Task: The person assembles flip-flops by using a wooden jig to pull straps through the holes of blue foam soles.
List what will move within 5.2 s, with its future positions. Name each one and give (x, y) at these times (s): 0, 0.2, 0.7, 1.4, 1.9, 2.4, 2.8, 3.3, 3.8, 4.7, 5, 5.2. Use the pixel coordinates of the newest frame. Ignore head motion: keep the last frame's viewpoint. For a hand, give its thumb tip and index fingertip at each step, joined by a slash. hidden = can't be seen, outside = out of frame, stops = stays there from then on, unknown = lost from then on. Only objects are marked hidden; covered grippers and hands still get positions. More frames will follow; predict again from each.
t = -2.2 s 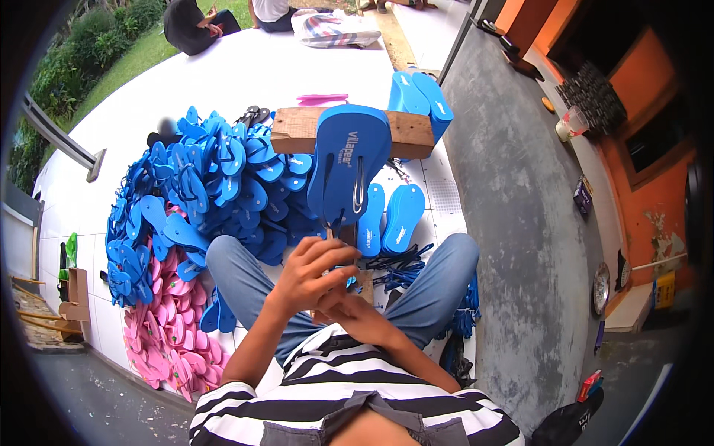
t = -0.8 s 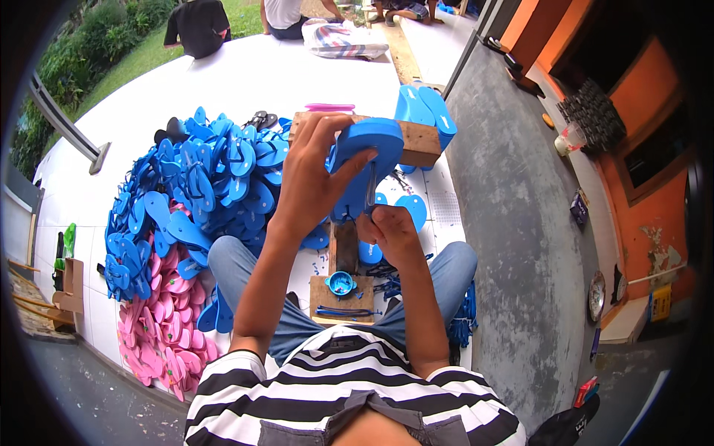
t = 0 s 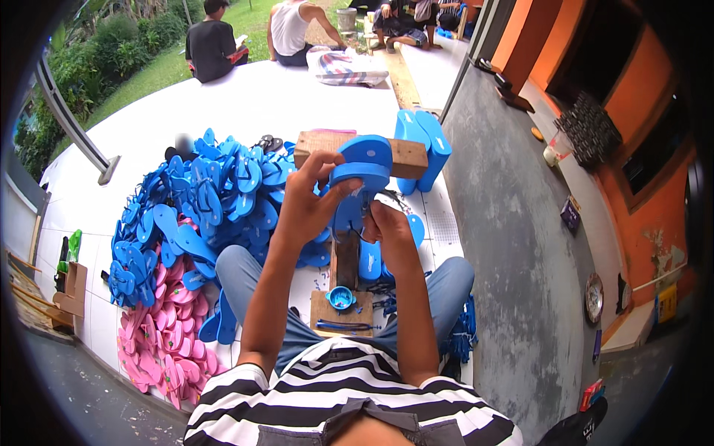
blue flip-flop with strap: (357, 195) (353, 186) (355, 300) (350, 252) (412, 279) (411, 275) (411, 275) (411, 275) (411, 275) hidden hidden hidden
blue foam sole: (366, 149) (366, 149) (366, 149) (366, 149) (366, 149) (366, 149) (366, 149) (366, 149) (361, 178) (364, 225) (366, 210) (365, 210)
blue flip-flop strap: (344, 326) (344, 326) hidden hidden (327, 326) (358, 312) (365, 275) (375, 217) (383, 219) (372, 222) (369, 223) (366, 224)
left hand: (357, 183)/(342, 163) (369, 175)/(356, 161) (359, 285)/(350, 271) (355, 293)/(340, 271) (363, 331)/(363, 320) (366, 308)/(360, 306) (368, 287)/(369, 289) (342, 196)/(340, 184) (374, 154)/(370, 136) (366, 215)/(359, 197) (370, 203)/(361, 186) (369, 194)/(360, 179)
right hand: (376, 202)/(370, 224) (387, 185)/(379, 171) (380, 284)/(377, 269) (364, 290)/(363, 270) (432, 276)/(429, 276) (416, 270)/(410, 269) (373, 254)/(366, 247) (375, 226)/(377, 214) (380, 215)/(379, 206) (375, 216)/(376, 200) (377, 203)/(375, 191) (379, 197)/(375, 184)

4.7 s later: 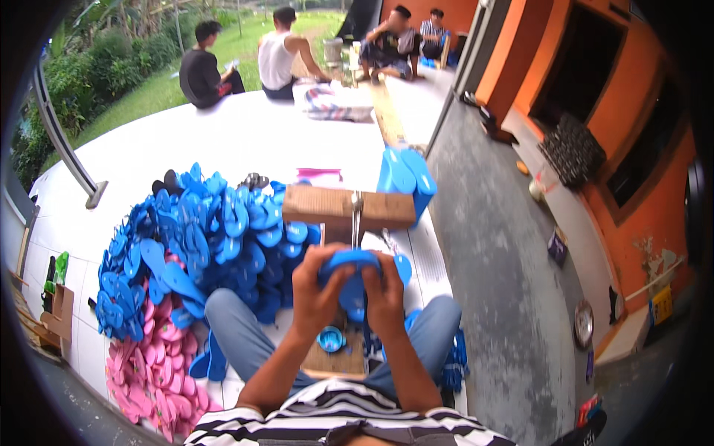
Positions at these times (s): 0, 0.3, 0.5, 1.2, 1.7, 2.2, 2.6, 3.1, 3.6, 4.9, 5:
blue foam sole: (351, 279) (353, 262) (352, 261) (339, 315) (337, 301) (356, 302) (363, 282) (363, 223) (360, 232) stops
blue flip-flop strap: (360, 276) (356, 276) (354, 277) (337, 324) (326, 354) hidden hidden hidden (342, 307) (338, 296) (336, 301)
left hand: (353, 270)/(347, 253) (357, 258)/(348, 242) (356, 249)/(347, 234) (343, 313)/(337, 294) (337, 307)/(327, 285) (337, 311)/(330, 284) (346, 285)/(341, 265) (344, 233)/(329, 233) (333, 321)/(334, 318) (328, 268)/(334, 272) (320, 249)/(325, 245)
right hand: (363, 270)/(363, 253) (364, 258)/(361, 244) (366, 251)/(361, 237) (346, 333)/(363, 317) (354, 319)/(335, 322) (354, 313)/(369, 292) (354, 295)/(374, 265) (362, 241)/(403, 226) (347, 328)/(348, 324) (363, 279)/(364, 272) (365, 276)/(368, 268)

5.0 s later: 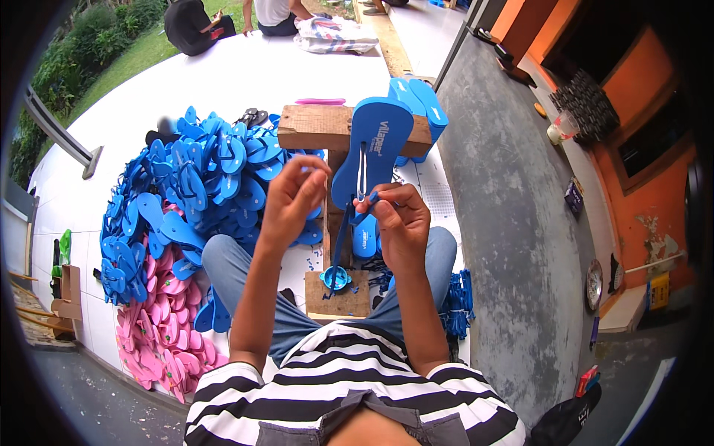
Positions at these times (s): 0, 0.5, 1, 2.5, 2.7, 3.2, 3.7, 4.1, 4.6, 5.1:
blue foam sole: (370, 154) (368, 153) (374, 176) (321, 282) (325, 284) (336, 232) (345, 190) (356, 187) (346, 156) (346, 156)
blue flip-flop strap: (341, 236) (347, 236) (372, 215) (320, 288) (344, 324) (334, 313) (313, 290) (316, 296) (323, 206) (326, 211)
left hand: (322, 176)/(328, 172) (362, 113)/(363, 103) (357, 163)/(353, 144) (319, 258)/(309, 252) (322, 257)/(317, 254) (355, 264)/(330, 234) (361, 197)/(327, 165) (366, 177)/(336, 147) (312, 179)/(306, 167) (325, 251)/(340, 239)
right hand: (374, 207)/(378, 198) (362, 208)/(370, 201) (388, 202)/(397, 189) (321, 293)/(329, 294) (331, 307)/(335, 304) (362, 238)/(363, 216) (362, 224)/(374, 215) (371, 210)/(381, 206) (379, 191)/(356, 192) (335, 261)/(327, 255)

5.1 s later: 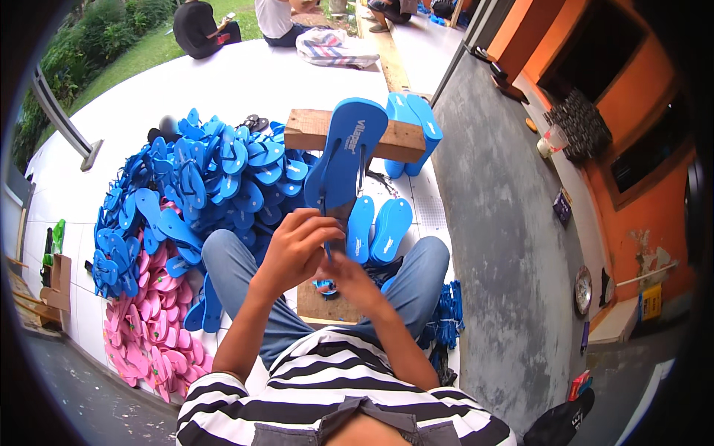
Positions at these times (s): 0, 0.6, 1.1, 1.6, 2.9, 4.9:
blue flip-flop with strap: (387, 288) (387, 288) (387, 288) (387, 288) (387, 288) (330, 260)
blue foam sole: (345, 156) (345, 156) (345, 160) (343, 176) (340, 299) (344, 249)
blue flip-flop strap: (324, 212) (335, 204) (346, 199) (348, 196) (351, 288) hidden
left hand: (321, 249)/(336, 238) (373, 257)/(378, 247) (338, 127)/(332, 111) (348, 151)/(347, 141) (340, 314)/(328, 301) (307, 281)/(318, 272)
right hand: (329, 262)/(322, 257) (402, 233)/(386, 232) (374, 195)/(354, 216) (368, 191)/(356, 203) (350, 297)/(348, 279) (319, 306)/(329, 279)

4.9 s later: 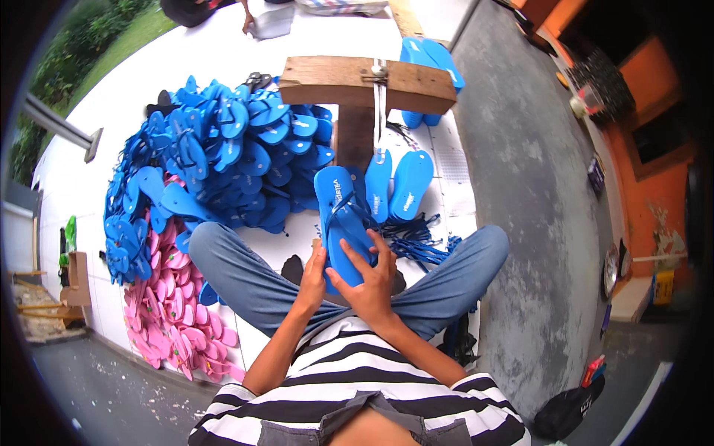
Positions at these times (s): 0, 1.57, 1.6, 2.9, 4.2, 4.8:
blue flip-flop with strap: (344, 226) (194, 125) stops
blue foam sole: (411, 184) (397, 191) (398, 192) (364, 152) (331, 107) (331, 107)
blue foam sole: (378, 184) (378, 184) (378, 184) hidden (386, 224) (375, 183)
left hand: (320, 249)/(332, 237) (333, 209)/(329, 192) (345, 210)/(339, 190) (370, 143)/(346, 105) (381, 227)/(378, 207) (362, 190)/(350, 162)
right hand: (333, 277)/(343, 247) (370, 216)/(391, 208) (368, 226)/(396, 211) (384, 159)/(409, 130) (370, 263)/(415, 232) (387, 196)/(406, 170)

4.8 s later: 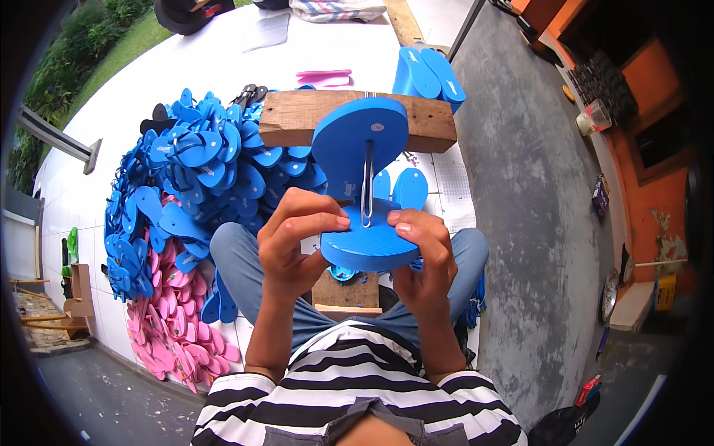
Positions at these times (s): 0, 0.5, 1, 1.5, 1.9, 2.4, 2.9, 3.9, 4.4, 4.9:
blue foam sole: (369, 237) (371, 178) (372, 159) stops
bunch of blue straps: (424, 260) (424, 260) (424, 260) (418, 257) (402, 257) (425, 254) (419, 255) (441, 252) (461, 240) (456, 236)
left hand: (356, 242)/(342, 219) (352, 167)/(316, 160) (351, 222)/(344, 213) (346, 263)/(344, 259) (364, 262)/(363, 255) (429, 259)/(423, 233) (414, 244)/(415, 232) (412, 249)/(412, 247) (417, 256)/(413, 247) (452, 263)/(447, 252)
right hand: (382, 246)/(402, 227) (381, 185)/(427, 150) (375, 208)/(384, 204) (390, 256)/(394, 248) (410, 246)/(411, 246) (430, 241)/(432, 227) (418, 240)/(421, 228) (496, 210)/(489, 207) (520, 193)/(512, 189) (513, 204)/(503, 200)

